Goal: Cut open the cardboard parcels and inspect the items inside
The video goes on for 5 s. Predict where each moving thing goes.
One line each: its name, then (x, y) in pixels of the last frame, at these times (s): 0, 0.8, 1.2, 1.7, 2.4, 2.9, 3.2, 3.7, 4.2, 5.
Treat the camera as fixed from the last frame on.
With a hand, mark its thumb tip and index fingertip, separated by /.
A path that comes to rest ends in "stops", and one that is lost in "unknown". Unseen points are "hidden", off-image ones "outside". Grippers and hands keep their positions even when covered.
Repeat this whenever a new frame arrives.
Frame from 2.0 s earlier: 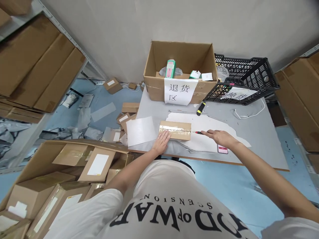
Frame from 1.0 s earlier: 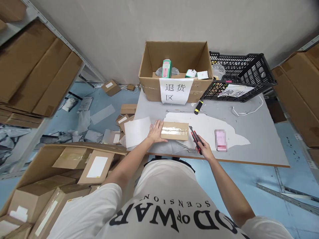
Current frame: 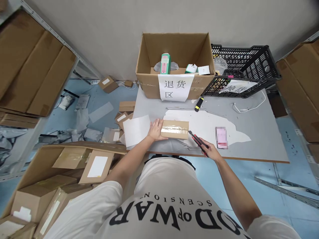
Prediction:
small cardboard parcel box: (175, 129) (175, 129) (175, 129) (174, 128) (173, 126) (172, 126) (172, 126) (172, 125) (168, 125) (169, 124)
red and black utility knife: (198, 141) (202, 150) (196, 134) (193, 123) (177, 109) (184, 122) (188, 130) (184, 127) (173, 114) (195, 117)
left hand: (168, 139)/(164, 120) (168, 140)/(164, 120) (151, 119)/(155, 119) (149, 123)/(157, 122) (153, 138)/(161, 136) (153, 127)/(158, 127) (155, 120)/(163, 123) (158, 124)/(166, 124) (165, 135)/(168, 132) (168, 136)/(167, 127)
right hand: (201, 145)/(199, 138) (203, 154)/(204, 145) (196, 135)/(195, 133) (192, 125)/(193, 123) (177, 111)/(177, 110) unknown

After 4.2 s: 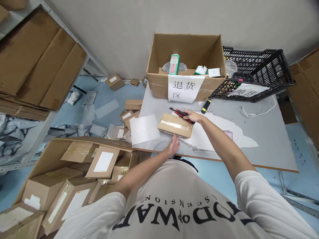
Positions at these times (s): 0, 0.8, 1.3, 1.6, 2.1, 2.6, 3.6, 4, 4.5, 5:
red and black utility knife: (182, 115) (207, 119) (205, 135) (204, 136) (204, 138) (204, 146) (204, 135) (204, 135) (198, 141) (198, 141)
left hand: (172, 135)/(174, 132) (176, 137)/(174, 127) (172, 137)/(171, 116) (173, 137)/(171, 117) (173, 136)/(171, 118) (173, 137)/(171, 117) (173, 138)/(170, 117) (172, 138)/(170, 117) (174, 144)/(175, 129) (174, 147)/(175, 131)
right hand: (183, 119)/(180, 115) (201, 122)/(201, 117) (199, 137)/(200, 128) (201, 138)/(200, 129) (203, 141)/(200, 132) (204, 149)/(201, 140) (201, 140)/(204, 135) (200, 141)/(204, 134) (181, 127)/(181, 116) (180, 126)/(178, 119)

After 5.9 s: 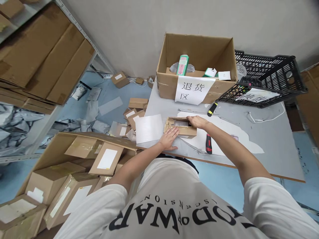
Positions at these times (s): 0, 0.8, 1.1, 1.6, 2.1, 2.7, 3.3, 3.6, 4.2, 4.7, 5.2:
left hand: (177, 149)/(180, 131) (178, 150)/(181, 132) (172, 141)/(176, 124) (167, 135)/(172, 118) (166, 136)/(171, 119) (168, 136)/(172, 119) (193, 127)/(200, 128) (188, 127)/(198, 126) (188, 128)/(195, 120) (181, 133)/(167, 119) (168, 127)/(166, 116)
right hand: (192, 122)/(188, 120) (187, 114)/(191, 115) (190, 113)/(191, 108) (170, 131)/(170, 122) (167, 129)/(167, 126) (191, 138)/(189, 129) (196, 138)/(191, 130) (198, 135)/(194, 134) (196, 149)/(192, 139) (194, 129)/(203, 123) (199, 128)/(198, 127)

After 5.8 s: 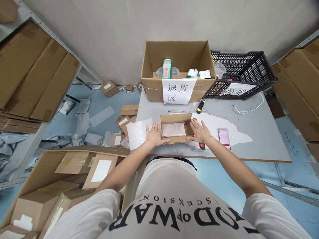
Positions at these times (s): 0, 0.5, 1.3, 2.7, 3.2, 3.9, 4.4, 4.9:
small cardboard parcel box: (176, 128) (177, 129) (172, 128) (169, 131) stops
white foam wrapping sheet: (173, 129) (173, 129) (170, 129) (167, 126) (141, 124) (139, 132) stops
pink printed product box: hidden hidden hidden (169, 122) (172, 119) (184, 124) (180, 124) (180, 124)
left hand: (168, 139)/(160, 125) (169, 145)/(161, 126) (171, 146)/(164, 126) (160, 122)/(162, 123) (132, 123)/(135, 124) (133, 135)/(120, 137) (173, 127)/(175, 124) (171, 126)/(171, 122)
right hand: (188, 137)/(189, 123) (190, 141)/(193, 123) (173, 128)/(178, 124) (183, 116)/(178, 118) (181, 124)/(178, 119) (178, 136)/(182, 127) (179, 136)/(180, 128) (188, 132)/(186, 127)

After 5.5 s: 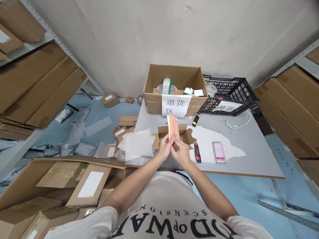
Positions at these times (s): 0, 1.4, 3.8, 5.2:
small cardboard parcel box: (173, 138) (173, 138) (173, 138) (146, 139)
pink printed product box: (173, 127) (176, 133) (219, 97) hidden
left hand: (175, 138)/(176, 133) (178, 142)/(175, 132) (158, 137)/(154, 136) (130, 142)/(136, 141)
right hand: (171, 146)/(170, 136) (177, 139)/(176, 133) (219, 97)/(219, 95) (160, 143)/(156, 143)

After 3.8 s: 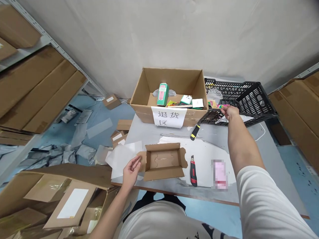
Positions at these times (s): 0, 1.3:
small cardboard parcel box: (163, 161) (132, 158)
left hand: (141, 163)/(139, 157) (115, 159)/(123, 157)
right hand: (224, 107)/(224, 105) (148, 164)/(145, 162)

